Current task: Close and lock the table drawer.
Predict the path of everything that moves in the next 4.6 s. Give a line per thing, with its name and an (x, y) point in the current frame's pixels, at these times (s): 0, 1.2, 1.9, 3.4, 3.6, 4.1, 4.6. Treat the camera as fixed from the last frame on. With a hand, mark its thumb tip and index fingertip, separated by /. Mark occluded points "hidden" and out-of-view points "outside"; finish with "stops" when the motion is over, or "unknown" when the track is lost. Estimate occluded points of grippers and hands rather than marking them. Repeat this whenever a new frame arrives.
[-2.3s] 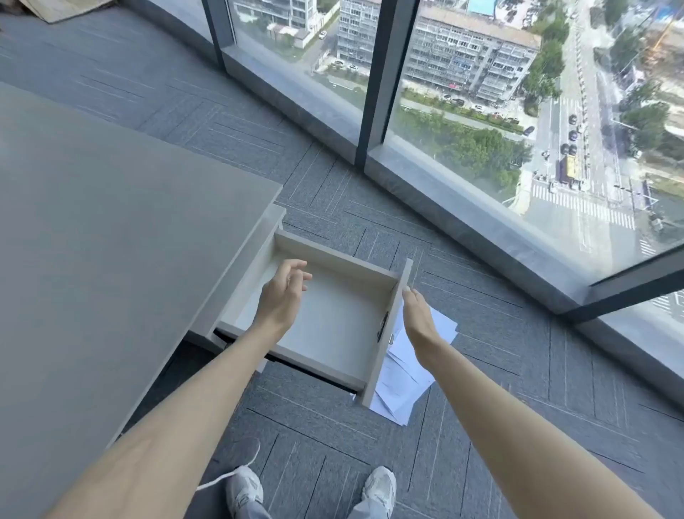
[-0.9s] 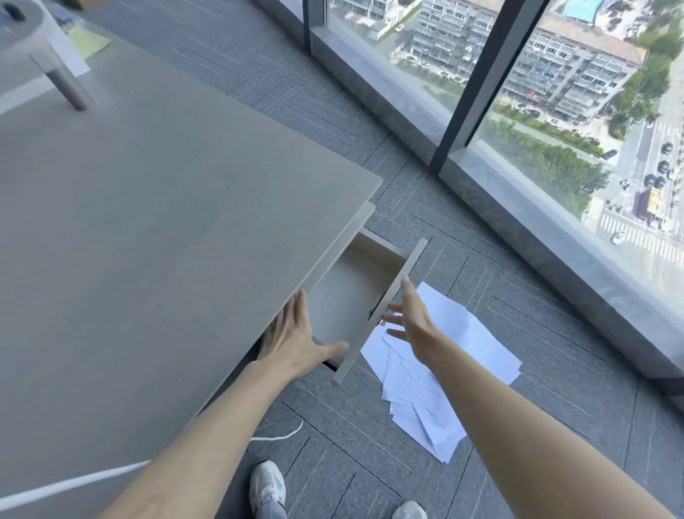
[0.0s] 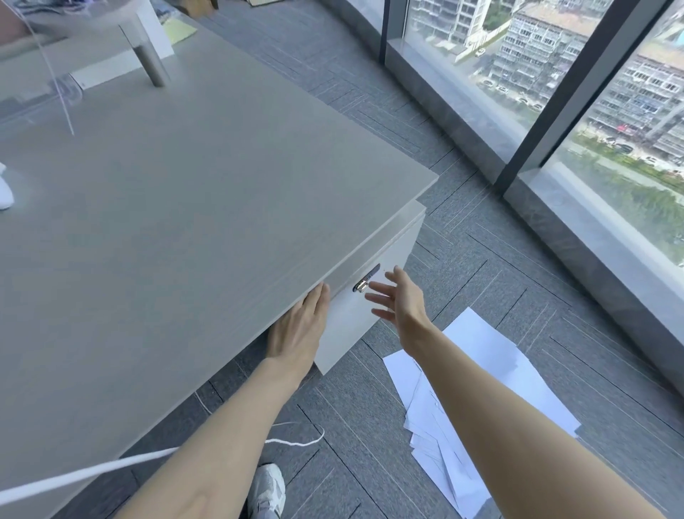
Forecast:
left hand: (290, 337)/(313, 295) (320, 341)/(332, 310) (322, 345)/(338, 327) (333, 331)/(349, 313) (332, 330)/(349, 315) (349, 322)/(358, 302) (475, 349)/(467, 342)
right hand: (393, 272)/(380, 275) (361, 288)/(364, 286) (366, 294)/(369, 288) (356, 287)/(363, 290) (360, 291)/(365, 291) (402, 314)/(392, 317) (559, 388)/(555, 380)

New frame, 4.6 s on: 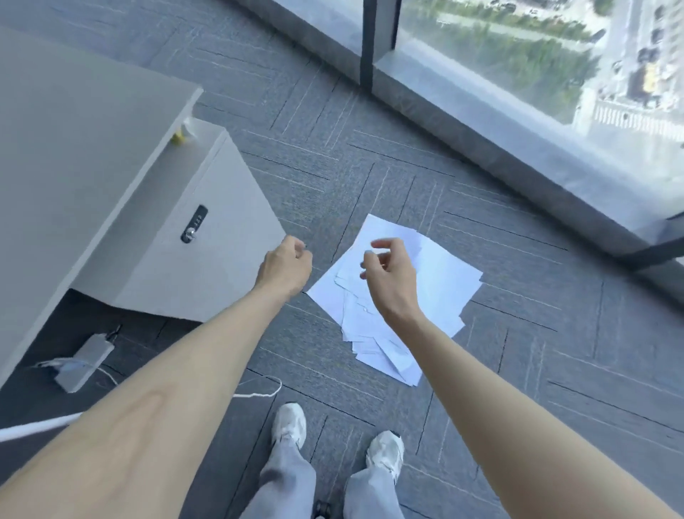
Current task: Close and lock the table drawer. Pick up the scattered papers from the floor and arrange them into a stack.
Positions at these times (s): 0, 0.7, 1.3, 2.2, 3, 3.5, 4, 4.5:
stack of white papers: (411, 294) (411, 294) (397, 290) (398, 277) (406, 299) (388, 297) (382, 312) (370, 306)
left hand: (303, 251)/(303, 247) (349, 267)/(346, 264) (368, 262)/(350, 247) (368, 262)/(361, 256) (389, 274)/(388, 272) (359, 282)/(348, 275) (365, 290)/(364, 287) (342, 283)/(341, 282)
right hand: (369, 252)/(369, 247) (414, 295)/(423, 293) (438, 291)/(462, 305) (433, 280)/(431, 273) (422, 293)/(429, 289) (415, 296)/(418, 300) (405, 311)/(405, 311) (402, 306)/(402, 310)

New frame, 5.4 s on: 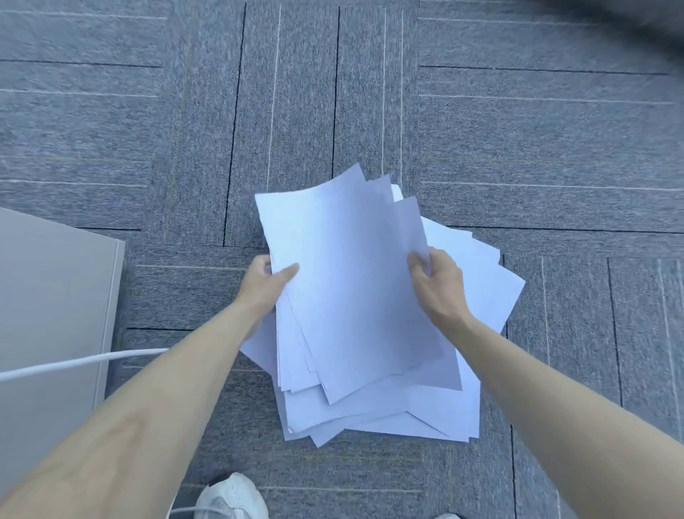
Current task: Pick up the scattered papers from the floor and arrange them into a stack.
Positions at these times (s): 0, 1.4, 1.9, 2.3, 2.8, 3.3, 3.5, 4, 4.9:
stack of white papers: (347, 294) (370, 339) (376, 329) (376, 319) (381, 334) (391, 300) (393, 295) (398, 301) (443, 184)
left hand: (296, 265)/(284, 260) (326, 314)/(328, 289) (335, 288)/(335, 285) (342, 289)/(334, 262) (336, 310)/(337, 279) (338, 293)/(339, 273) (341, 294)/(331, 276) (357, 300)/(336, 279) (355, 232)/(356, 189)
right hand: (414, 256)/(414, 275) (411, 352)/(414, 360) (420, 359)/(433, 368) (413, 350)/(421, 349) (423, 352)/(428, 350) (437, 287)/(435, 282) (433, 284)/(442, 280) (441, 323)/(454, 317) (479, 263)/(497, 250)

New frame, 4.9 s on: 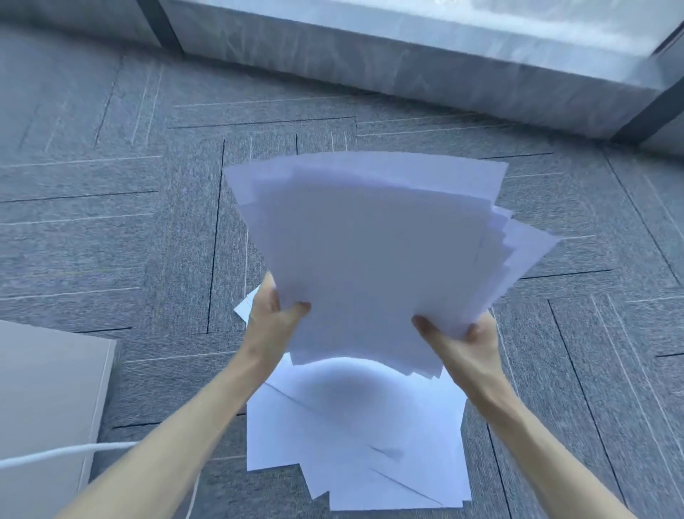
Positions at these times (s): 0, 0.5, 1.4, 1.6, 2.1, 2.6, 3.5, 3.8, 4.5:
stack of white papers: (374, 262) (359, 324) (333, 344) (334, 364) (330, 346) (333, 321) (313, 355) (325, 370) (302, 370)
left hand: (311, 308)/(308, 274) (308, 329)/(313, 302) (317, 393)/(314, 386) (313, 411)/(309, 408) (308, 382)/(299, 379) (303, 356)/(283, 362) (239, 375)/(229, 362) (241, 366)/(213, 350) (243, 370)/(236, 373)
right hand: (417, 321)/(426, 309) (387, 329)/(402, 323) (361, 306)/(367, 310) (365, 343)/(369, 331) (374, 327)/(378, 324) (371, 322)/(380, 283) (360, 366)/(359, 363) (374, 383)/(360, 367) (334, 383)/(334, 375)

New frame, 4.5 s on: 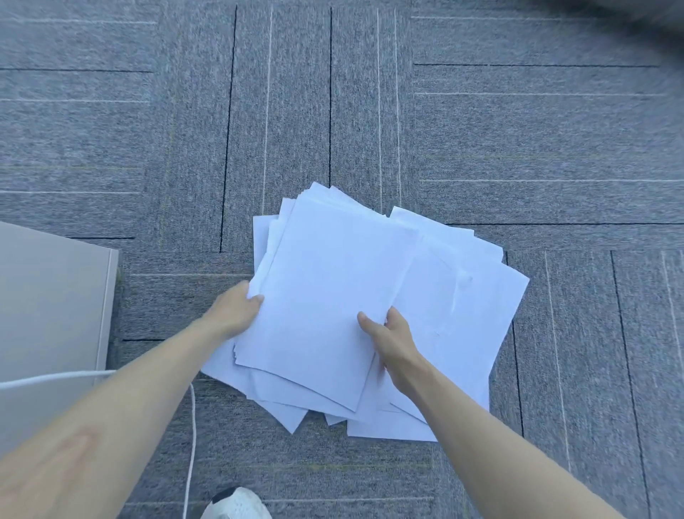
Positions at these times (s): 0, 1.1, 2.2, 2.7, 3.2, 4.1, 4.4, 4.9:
stack of white papers: (326, 300) (380, 288) (397, 292) (400, 294) (428, 320) (513, 267) (537, 305) (442, 319)
single white paper sheet: hidden hidden (426, 433) (426, 433) (426, 433) (369, 385) (317, 280) (404, 318)
left hand: (261, 294)/(253, 295) (326, 319)/(284, 322) (344, 309)/(333, 300) (354, 302)/(339, 285) (371, 316)/(344, 287) (318, 306)/(306, 292) (248, 275)/(257, 262) (341, 338)/(340, 325)
right hand: (361, 316)/(361, 308) (440, 275)/(439, 268) (453, 306)/(472, 268) (451, 300)/(456, 304) (475, 336)/(469, 331) (560, 296)/(561, 290) (576, 332)/(579, 323) (486, 316)/(467, 320)

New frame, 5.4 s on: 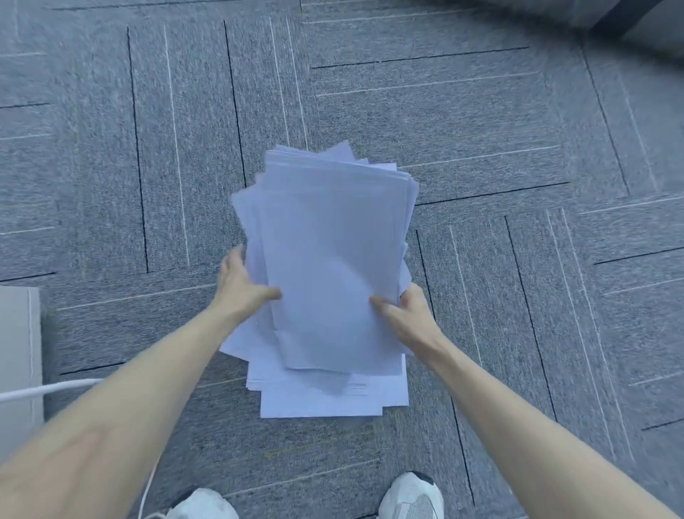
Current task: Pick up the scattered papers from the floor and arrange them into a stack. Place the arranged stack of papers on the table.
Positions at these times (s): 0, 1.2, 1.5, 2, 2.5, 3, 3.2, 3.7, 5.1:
stack of white papers: (333, 268) (315, 331) (318, 330) (313, 213) (314, 245) (305, 265) (308, 262) (307, 271) hidden
left hand: (284, 294)/(248, 254) (262, 335)/(248, 334) (289, 338)/(280, 321) (278, 270)/(270, 261) (264, 282)/(265, 261) (232, 285)/(237, 260) (220, 293)/(215, 232) (234, 298)/(242, 269) unknown
right hand: (379, 304)/(364, 297) (348, 324)/(362, 327) (352, 333)/(347, 327) (380, 277)/(387, 274) (372, 278)/(370, 279) (380, 293)/(371, 285) (384, 302)/(400, 264) (373, 300)/(374, 273) unknown

